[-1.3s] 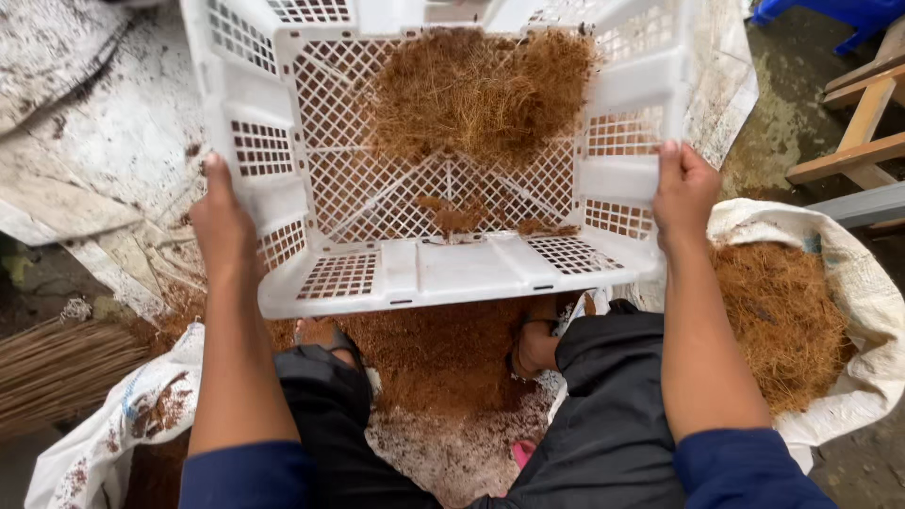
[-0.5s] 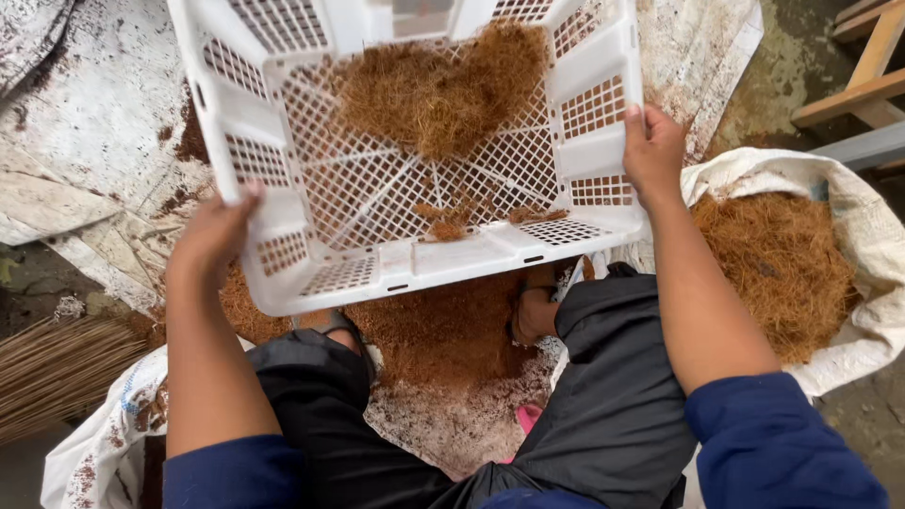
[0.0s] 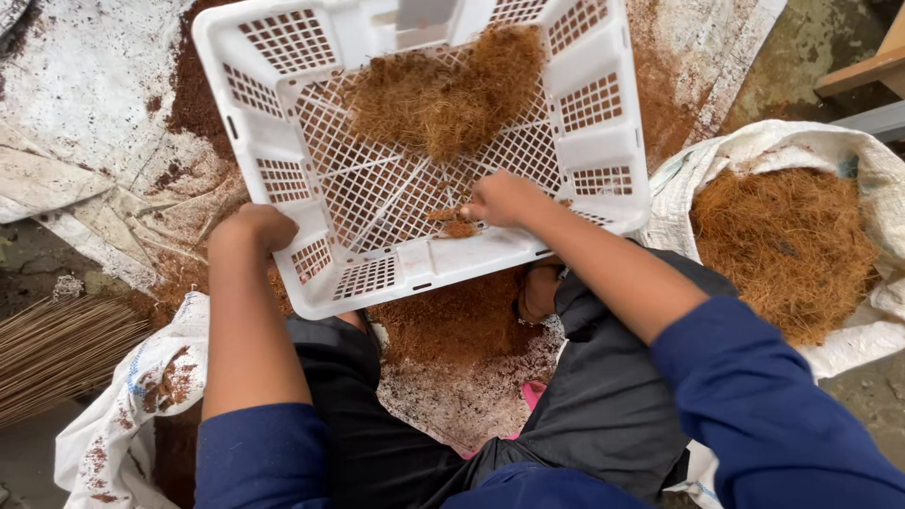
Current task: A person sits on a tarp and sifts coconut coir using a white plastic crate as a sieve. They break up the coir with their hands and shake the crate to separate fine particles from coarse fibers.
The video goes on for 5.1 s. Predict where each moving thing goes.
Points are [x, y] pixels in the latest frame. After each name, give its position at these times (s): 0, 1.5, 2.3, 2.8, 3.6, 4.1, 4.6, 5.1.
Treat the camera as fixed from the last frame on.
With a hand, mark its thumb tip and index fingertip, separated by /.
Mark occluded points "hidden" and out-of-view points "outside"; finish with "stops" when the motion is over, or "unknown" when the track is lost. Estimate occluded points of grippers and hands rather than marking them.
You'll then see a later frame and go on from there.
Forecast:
white plastic crate: [424, 148] [426, 147] [419, 151] [419, 148] [420, 147] [421, 145] [424, 142] [375, 102]
clump of brown coir fibers: [444, 96] [440, 95] [438, 101] [436, 97] [431, 92] [441, 96] [437, 108] [372, 77]
left hand: [294, 239]/[266, 242] [340, 168]/[242, 138] [354, 175]/[276, 153] [360, 183]/[301, 177] [353, 190]/[306, 191] [351, 188]/[299, 178] [284, 218]/[295, 213] [216, 171]/[231, 181]
right hand: [466, 223]/[486, 225] [516, 120]/[525, 131] [496, 137]/[528, 164] [472, 215]/[467, 209] [423, 175]/[434, 179] [441, 152]/[440, 168] [605, 139]/[611, 141] [601, 133]/[594, 119]

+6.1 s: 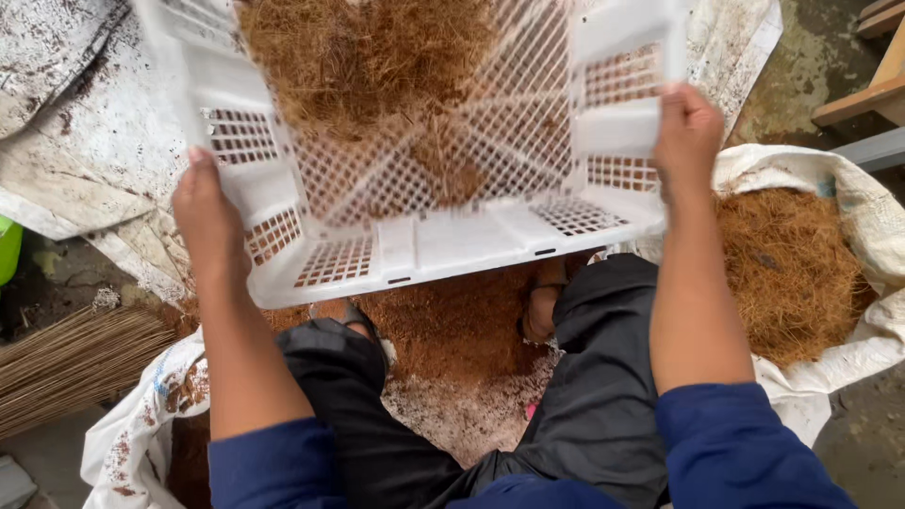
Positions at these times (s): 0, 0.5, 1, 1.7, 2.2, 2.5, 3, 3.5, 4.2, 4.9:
white plastic crate: [424, 120] [410, 117] [415, 117] [417, 113] [422, 166] [425, 173] [428, 175] [427, 174] [426, 166] [433, 167]
clump of brown coir fibers: [368, 57] [374, 77] [381, 46] [383, 35] [402, 150] [406, 143] [406, 146] [403, 144] [375, 186] [391, 201]
left hand: [198, 158]/[244, 171] [186, 155]/[206, 211] [192, 152]/[223, 198] [186, 147]/[214, 201] [285, 200]/[274, 232] [287, 228]/[277, 251] [296, 234]/[275, 253] [307, 229]/[283, 251] [322, 224]/[292, 251] [325, 221]/[306, 241]
right hand: [668, 97]/[655, 112] [654, 93]/[639, 112] [648, 93]/[635, 115] [650, 88]/[633, 99] [591, 133]/[595, 148] [500, 206]/[500, 207] [475, 186]/[476, 176] [464, 190]/[469, 175] [403, 224]/[425, 203] [385, 229]/[357, 218]

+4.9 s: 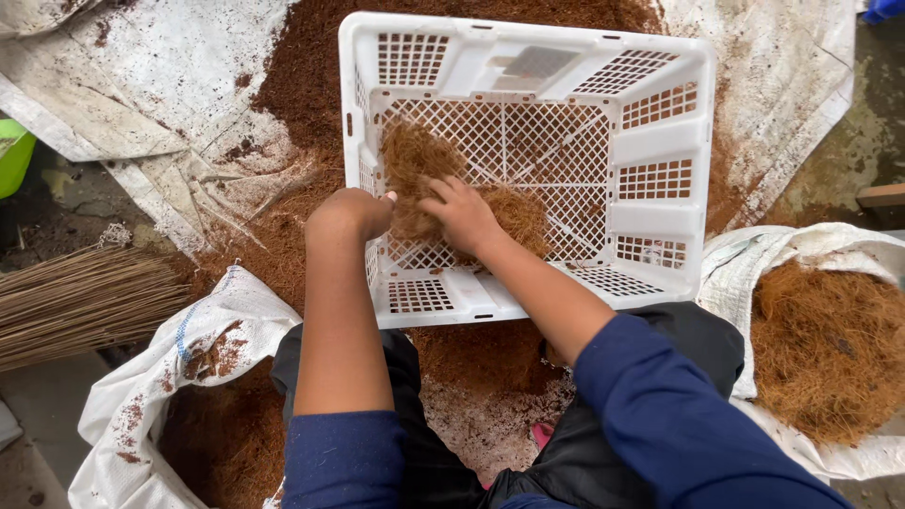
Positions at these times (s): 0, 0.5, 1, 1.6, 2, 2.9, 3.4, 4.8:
white plastic crate: [516, 175] [511, 176] [519, 159] [517, 170] [531, 149] [492, 143] [493, 157] [509, 171]
clump of brown coir fibers: [455, 198] [502, 229] [498, 222] [505, 173] [532, 90] [505, 103] [488, 160] [492, 172]
left hand: [394, 209]/[363, 223] [394, 205]/[361, 225] [349, 188]/[325, 203] [309, 169]/[307, 205] [264, 149]/[285, 213] [224, 125]/[250, 184] [263, 139]/[287, 178] [357, 162]/[347, 189]
right hand: [441, 225]/[416, 209] [502, 250]/[517, 217] [722, 170]/[712, 192] [734, 177]/[720, 208] [787, 164]/[766, 200] [734, 172]/[717, 176] [718, 157]/[708, 190] [509, 245]/[518, 251]

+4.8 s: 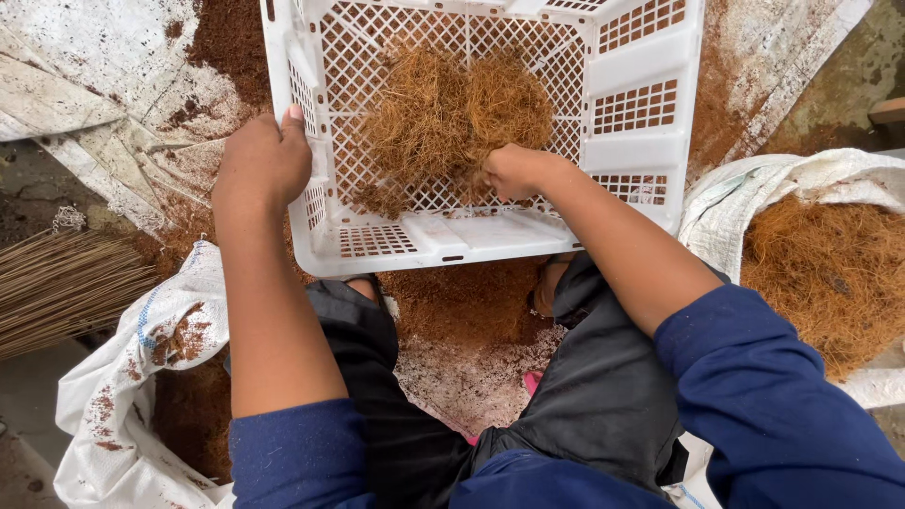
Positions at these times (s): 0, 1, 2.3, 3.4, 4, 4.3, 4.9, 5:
white plastic crate: [474, 113] [471, 116] [461, 99] [478, 47] [476, 75] [472, 97] [478, 140] [483, 139]
clump of brown coir fibers: [455, 116] [459, 116] [450, 123] outside [521, 49] [513, 70] [483, 113] [454, 110]
left hand: [295, 117]/[293, 150] [304, 139]/[291, 161] [286, 158]/[279, 178] [170, 87]/[232, 118] [207, 102]/[254, 138] [288, 175]/[278, 195] [330, 191]/[298, 202] [328, 192]/[300, 205]
right hand: [488, 195]/[498, 201] [490, 205]/[517, 202] [637, 142]/[646, 144] [804, 79]/[764, 112] [754, 82]/[719, 126] [704, 96]/[682, 137] [488, 80]/[527, 59] [408, 153]/[430, 110]

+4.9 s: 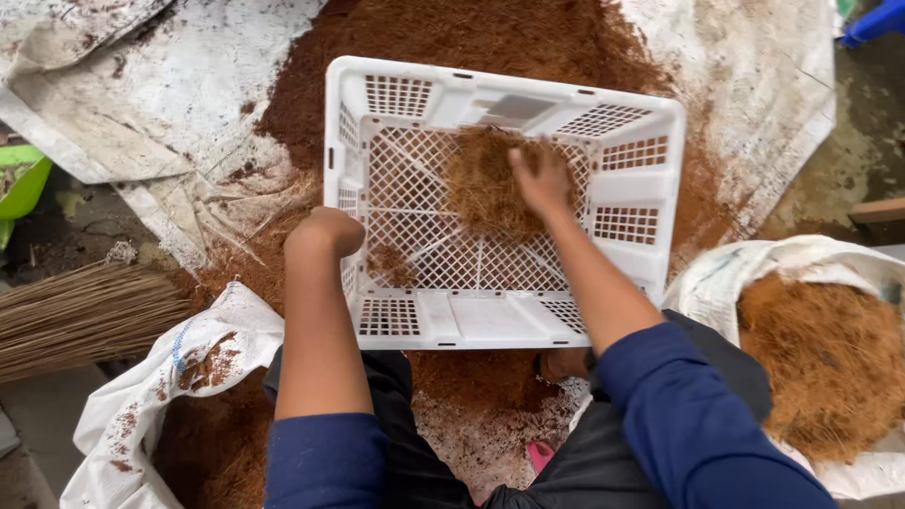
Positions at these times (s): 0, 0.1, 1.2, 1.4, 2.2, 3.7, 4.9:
white plastic crate: [495, 206] [499, 206] [509, 198] [510, 195] [511, 189] [516, 215] [516, 215]
clump of brown coir fibers: [502, 184] [477, 179] [489, 167] [490, 166] [419, 232] [863, 337] [836, 357]
left hand: [363, 238]/[333, 246] [363, 238]/[335, 249] [377, 221]/[354, 235] [378, 218]/[359, 232] [382, 224]/[367, 241] [696, 287]/[677, 284] [689, 280]/[674, 273]
right hand: [508, 157]/[541, 144] [434, 212]/[456, 178] [452, 214]/[456, 202] [463, 201]/[482, 210] [385, 301]/[382, 243] [786, 344]/[809, 306] [833, 339]/[841, 330]

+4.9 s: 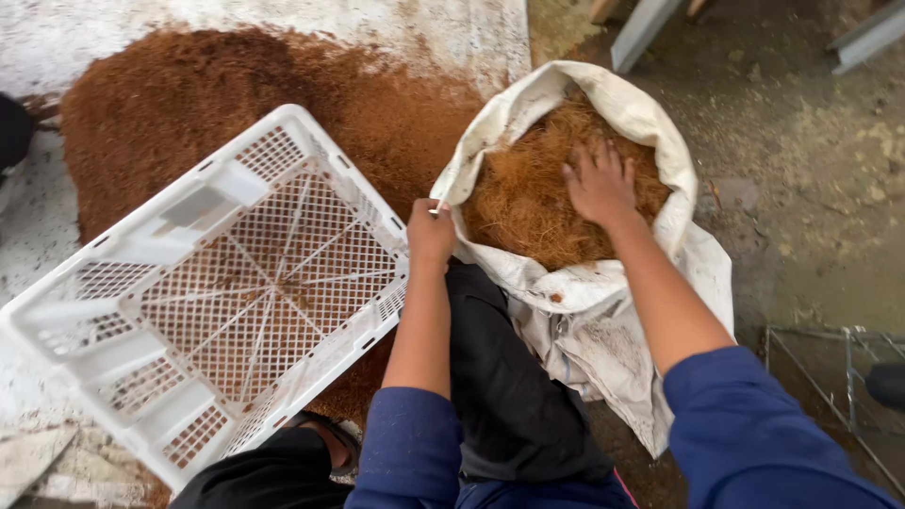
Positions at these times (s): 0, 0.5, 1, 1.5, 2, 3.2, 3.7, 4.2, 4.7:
white plastic crate: [226, 297] [226, 297] [268, 286] [232, 298] [243, 297] [205, 345] stops
left hand: [444, 211]/[439, 211] [303, 374]/[279, 371] [194, 405]/[169, 422] [168, 385]/[145, 421] [175, 382]/[160, 407] [146, 440]/[110, 425] outside outside outside
right hand: [561, 167]/[577, 149] [567, 145]/[569, 151] [337, 270]/[309, 235] [280, 304]/[278, 307] [275, 322]/[271, 324] [385, 229]/[383, 230] outside outside outside/[289, 499]

